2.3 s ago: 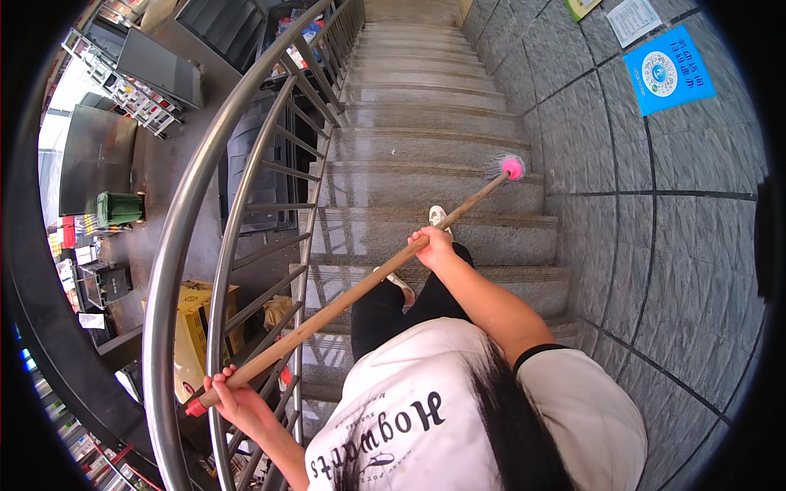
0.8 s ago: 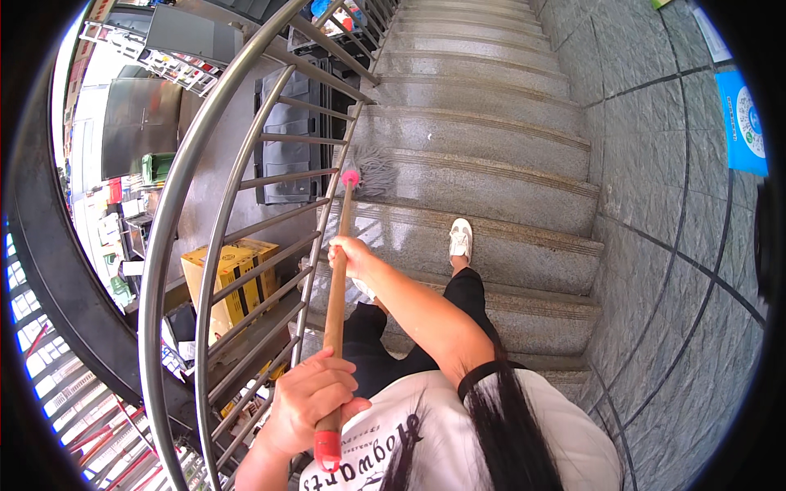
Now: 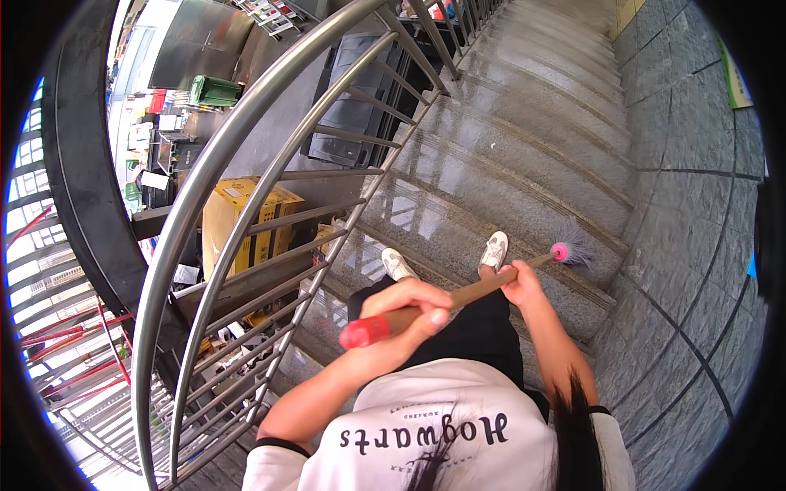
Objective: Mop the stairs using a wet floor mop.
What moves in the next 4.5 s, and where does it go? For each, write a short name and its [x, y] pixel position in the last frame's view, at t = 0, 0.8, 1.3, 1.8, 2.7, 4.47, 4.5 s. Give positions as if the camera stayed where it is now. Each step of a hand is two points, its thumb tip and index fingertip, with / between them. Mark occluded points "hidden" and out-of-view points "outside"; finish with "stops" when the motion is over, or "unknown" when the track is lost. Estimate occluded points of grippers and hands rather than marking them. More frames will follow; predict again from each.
wooden-handled string mop: [494, 284] [390, 239] [483, 288] [415, 270] [473, 274] [482, 261] [470, 257]
left hand: [432, 312]/[432, 305] [389, 388]/[364, 378] [418, 326]/[416, 322] [363, 360]/[359, 361] [382, 296]/[386, 296] [421, 321]/[410, 315] [410, 328]/[398, 321]
right hand: [511, 257]/[506, 261] [393, 206]/[393, 214] [507, 262]/[506, 265] [433, 241]/[435, 243] [491, 254]/[489, 258] [490, 242]/[489, 246] [479, 238]/[478, 241]

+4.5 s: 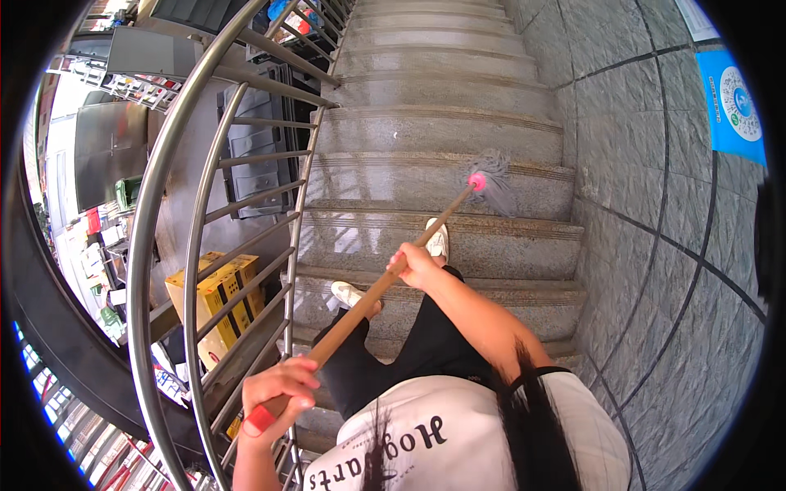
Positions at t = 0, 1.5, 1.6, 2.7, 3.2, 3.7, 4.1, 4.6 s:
wooden-handled string mop: [383, 284] [310, 226] [317, 221] [334, 158] [308, 154] [429, 150] [336, 170] [309, 154]
left hand: [323, 399]/[313, 395] [164, 327]/[170, 326] [171, 315]/[177, 315] [332, 192]/[321, 184] [210, 221]/[208, 239] [376, 136]/[374, 139] [291, 221]/[286, 225] [202, 230]/[206, 251]
right hand: [401, 246]/[401, 250] [389, 165]/[393, 168] [395, 161]/[399, 164] [335, 163]/[337, 163] [327, 157]/[329, 162] [451, 147]/[453, 148] [346, 171]/[348, 175] [318, 165]/[320, 171]

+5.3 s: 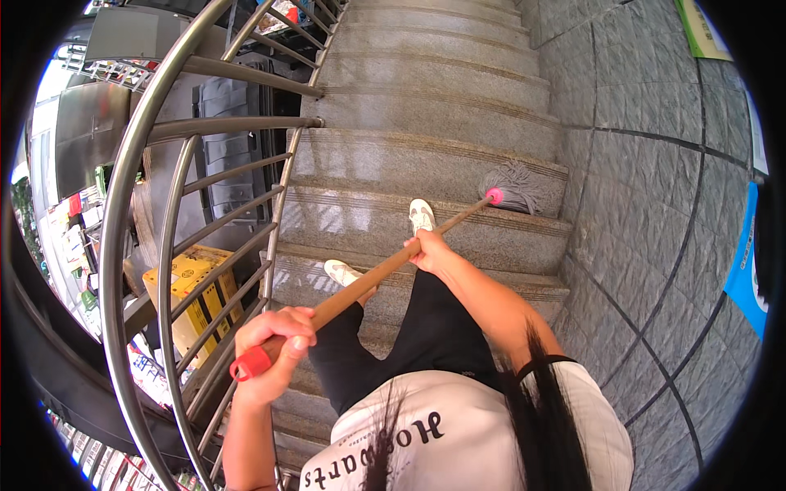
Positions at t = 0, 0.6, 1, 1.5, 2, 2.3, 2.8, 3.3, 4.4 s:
wooden-handled string mop: [395, 261] [253, 275] [420, 247] [486, 246] [304, 261] [248, 290] [263, 317] [179, 324] [175, 192]
left hand: [315, 342]/[309, 340] outside/[160, 475] [215, 335]/[219, 329] [458, 310]/[445, 308] [245, 444]/[221, 441] outside/[255, 482] [191, 480]/[199, 465] [144, 306]/[156, 312] [167, 186]/[167, 159]
right hand: [417, 231]/[415, 235] [261, 240]/[262, 246] [436, 221]/[433, 226] [496, 224]/[492, 229] [318, 227]/[315, 235] [263, 235]/[267, 242] [310, 247]/[309, 273] [429, 184]/[430, 182] [58, 271]/[53, 269]

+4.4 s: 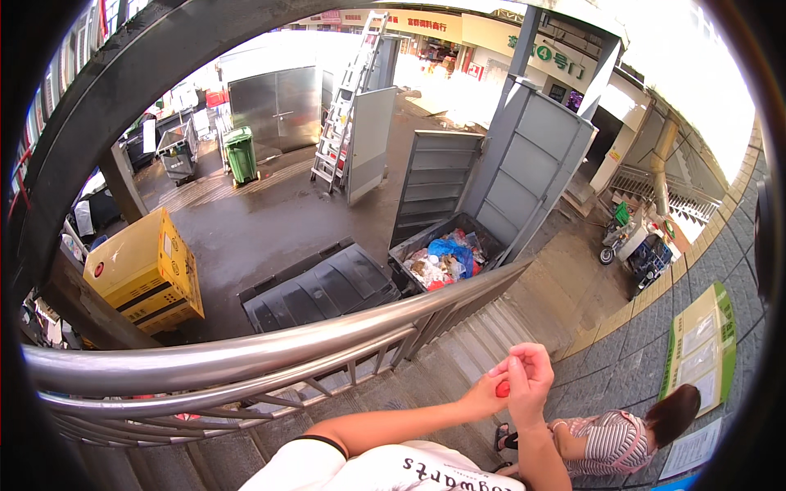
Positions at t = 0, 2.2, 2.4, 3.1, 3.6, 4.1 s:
wooden-handled string mop: [501, 389] [530, 389] [535, 385] [519, 425] [464, 483] [454, 479]
left hand: [518, 391]/[516, 381] [546, 387]/[546, 382] [550, 383]/[548, 379] [561, 438]/[566, 425] [394, 425]/[397, 418] [380, 446]/[381, 443]

